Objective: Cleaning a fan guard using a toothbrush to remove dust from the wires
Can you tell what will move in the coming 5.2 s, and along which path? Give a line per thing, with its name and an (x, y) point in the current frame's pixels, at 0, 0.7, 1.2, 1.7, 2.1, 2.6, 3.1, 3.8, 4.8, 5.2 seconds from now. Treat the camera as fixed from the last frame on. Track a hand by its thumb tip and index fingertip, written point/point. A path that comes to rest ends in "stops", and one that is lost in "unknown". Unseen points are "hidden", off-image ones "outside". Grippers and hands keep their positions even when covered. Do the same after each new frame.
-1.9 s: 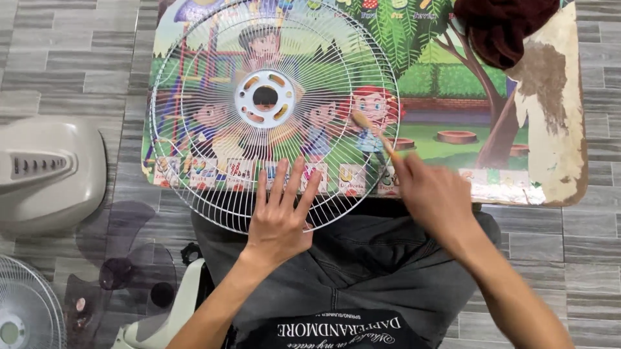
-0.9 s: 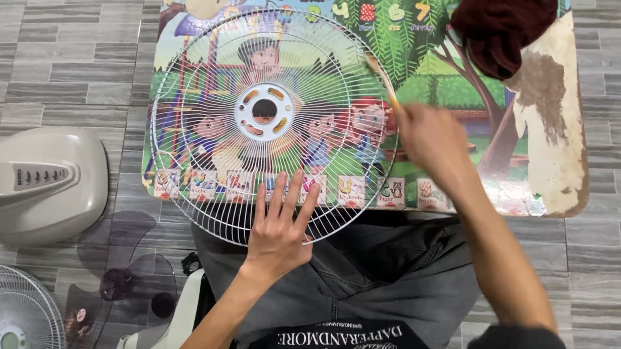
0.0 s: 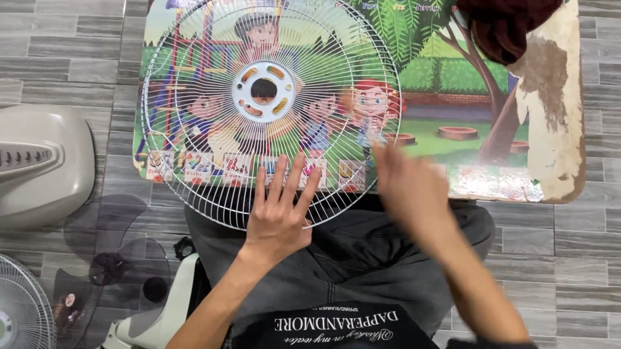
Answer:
white wire fan guard with slotted hub: (263, 91) (266, 94) (266, 94) (268, 94) (268, 93) (268, 96) (259, 94) (273, 104) (288, 120) (299, 125)
orange and white toothbrush: (374, 141) (388, 171) (373, 176) (396, 118) (356, 129) (358, 100) (371, 137) (331, 58) (359, 63) (324, 53)
left hand: (294, 214)/(321, 165) (298, 212)/(315, 164) (299, 210)/(316, 164) (301, 206)/(314, 162) (303, 207)/(317, 163) (300, 208)/(316, 165) (301, 201)/(303, 165) (308, 193)/(307, 165) (324, 197)/(313, 178) (331, 200)/(325, 179)
right hand: (376, 156)/(392, 168) (390, 178)/(405, 186) (378, 190)/(391, 195) (396, 129)/(413, 144) (357, 142)/(384, 152) (366, 110)/(388, 119) (382, 143)/(402, 146) (338, 57)/(361, 61) (367, 59)/(387, 63) (334, 50)/(356, 53)

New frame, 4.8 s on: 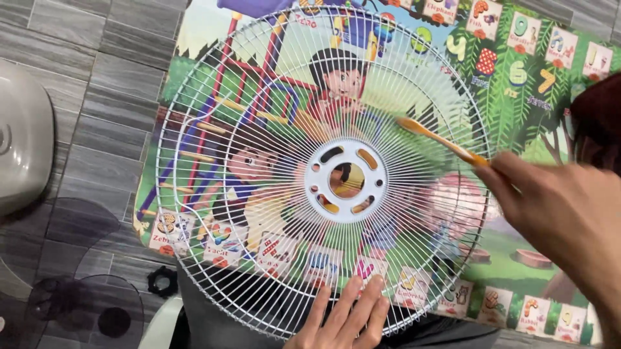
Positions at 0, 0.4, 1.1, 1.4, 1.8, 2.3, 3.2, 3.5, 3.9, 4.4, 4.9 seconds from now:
orange and white toothbrush: (468, 157) (426, 118) (437, 134) (435, 138) (448, 153) (426, 156) (447, 181) (443, 182) (512, 216) (451, 234) (361, 213)
left hand: (379, 311)/(379, 298) (386, 314)/(389, 296) (387, 313)/(389, 297) (386, 315)/(390, 298) (387, 309)/(386, 298) (382, 313)/(383, 299) (382, 316)/(382, 298) (388, 312)/(383, 299) (391, 317)/(390, 293) (304, 270)/(266, 220) (286, 253)/(227, 189)
right hand: (485, 164)/(507, 180) (446, 128)/(472, 146) (451, 144)/(480, 171) (448, 145)/(483, 172) (462, 158)/(494, 186) (438, 164)/(470, 192) (463, 194)/(484, 203) (458, 193)/(467, 197) (511, 229)/(501, 231) (468, 259)/(459, 230) (394, 227)/(375, 203)

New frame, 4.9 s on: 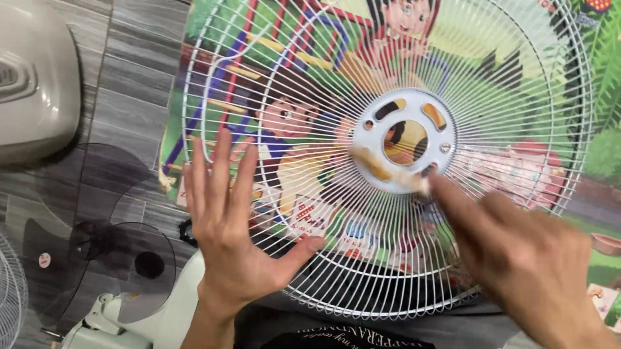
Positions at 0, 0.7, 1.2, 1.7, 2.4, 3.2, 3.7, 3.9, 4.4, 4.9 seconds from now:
white wire fan guard with slotted hub: (406, 142) (404, 139) (416, 136) (423, 131) (431, 135) (441, 153) (460, 163) (478, 162) (467, 130) (480, 166)
orange and white toothbrush: (419, 184) (485, 281) (439, 232) outside outside outside (281, 166) (334, 232) (492, 282) (460, 271)
left hand: (323, 231)/(253, 148) (325, 232)/(255, 147) (292, 208)/(259, 144) (291, 205)/(257, 136) (291, 213)/(261, 140) (295, 212)/(239, 139) (173, 246)/(110, 139) (166, 231)/(123, 126) (300, 178)/(216, 129) (427, 256)/(459, 236)
right hand: (460, 207)/(441, 175) (515, 306)/(499, 274) (467, 256)/(452, 219) (529, 28)/outside (552, 13)/outside outside (324, 190)/(309, 145) (376, 257)/(352, 213) (514, 297)/(514, 280) (455, 288)/(456, 269)

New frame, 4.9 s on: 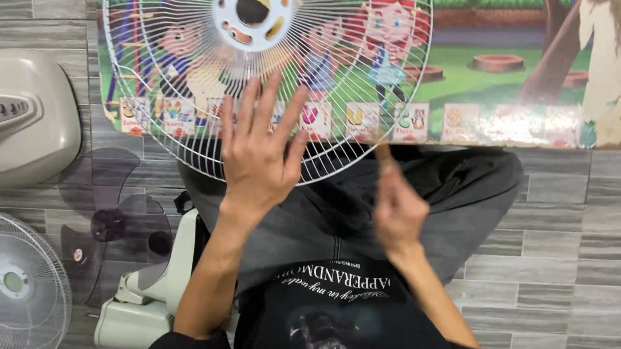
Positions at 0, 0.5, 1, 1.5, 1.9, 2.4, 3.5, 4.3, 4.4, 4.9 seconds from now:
white wire fan guard with slotted hub: (254, 14) (271, 31) (264, 40) (259, 27) (253, 19) (251, 14) (271, 13) (266, 12) stops
orange and white toothbrush: (384, 157) (385, 162) (370, 169) (382, 161) (376, 163) (376, 156) (407, 147) (393, 153) (371, 162) (347, 174)
left hand: (308, 127)/(304, 88) (309, 124)/(311, 85) (303, 124)/(308, 84) (308, 129)/(305, 86) (333, 161)/(311, 94) (320, 176)/(314, 87) (249, 156)/(296, 109) (240, 151)/(291, 107) stops
right hand: (387, 175)/(383, 159) (385, 170)/(385, 165) (369, 181)/(369, 172) (378, 170)/(376, 168) (374, 171)/(372, 167) (374, 167)/(371, 164) (401, 165)/(393, 168) (392, 166)/(392, 158) (366, 175)/(367, 178) (351, 183)/(352, 183)

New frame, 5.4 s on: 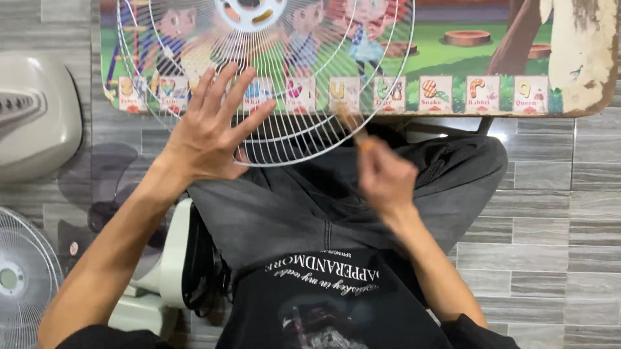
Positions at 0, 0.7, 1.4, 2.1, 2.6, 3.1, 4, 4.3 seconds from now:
white wire fan guard with slotted hub: (254, 10) (261, 26) (257, 7) (258, 13) (253, 4) outside (258, 3) outside
orange and white toothbrush: (360, 138) (379, 147) (367, 150) (367, 145) (385, 127) (341, 152) (354, 155) (354, 152)
left hand: (239, 142)/(274, 99) (238, 143)/(269, 109) (280, 166)/(261, 93) (287, 132)/(302, 93) (261, 133)/(276, 96) (252, 131)/(268, 97) (251, 129)/(265, 95) (251, 132)/(263, 96)
right hand: (366, 150)/(361, 146) (376, 160)/(376, 156) (365, 163)/(364, 160) (364, 156)/(363, 151) (384, 138)/(376, 140) (346, 154)/(347, 158) (349, 163)/(354, 171) (360, 159)/(362, 170)

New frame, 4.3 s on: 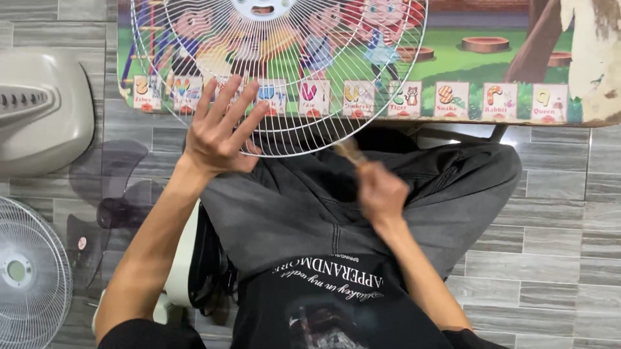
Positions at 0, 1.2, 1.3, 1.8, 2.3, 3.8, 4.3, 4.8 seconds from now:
white wire fan guard with slotted hub: (267, 6) (261, 11) (269, 10) (274, 23) (272, 14) outside outside outside
orange and white toothbrush: (358, 160) (379, 132) (361, 151) (338, 170) (350, 173) (368, 152) (352, 157) (341, 169)
left hand: (258, 136)/(271, 101) (282, 138)/(294, 94) (276, 138)/(293, 96) (275, 136)/(291, 98) (270, 137)/(287, 100) (289, 145)/(303, 94) (290, 138)/(301, 88) (291, 134)/(302, 88)
right hand: (363, 166)/(365, 178) (375, 146)/(377, 159) (356, 163)/(359, 178) (347, 170)/(351, 190) (349, 176)/(354, 188) (370, 161)/(374, 176) (354, 166)/(356, 181) (349, 167)/(351, 187)

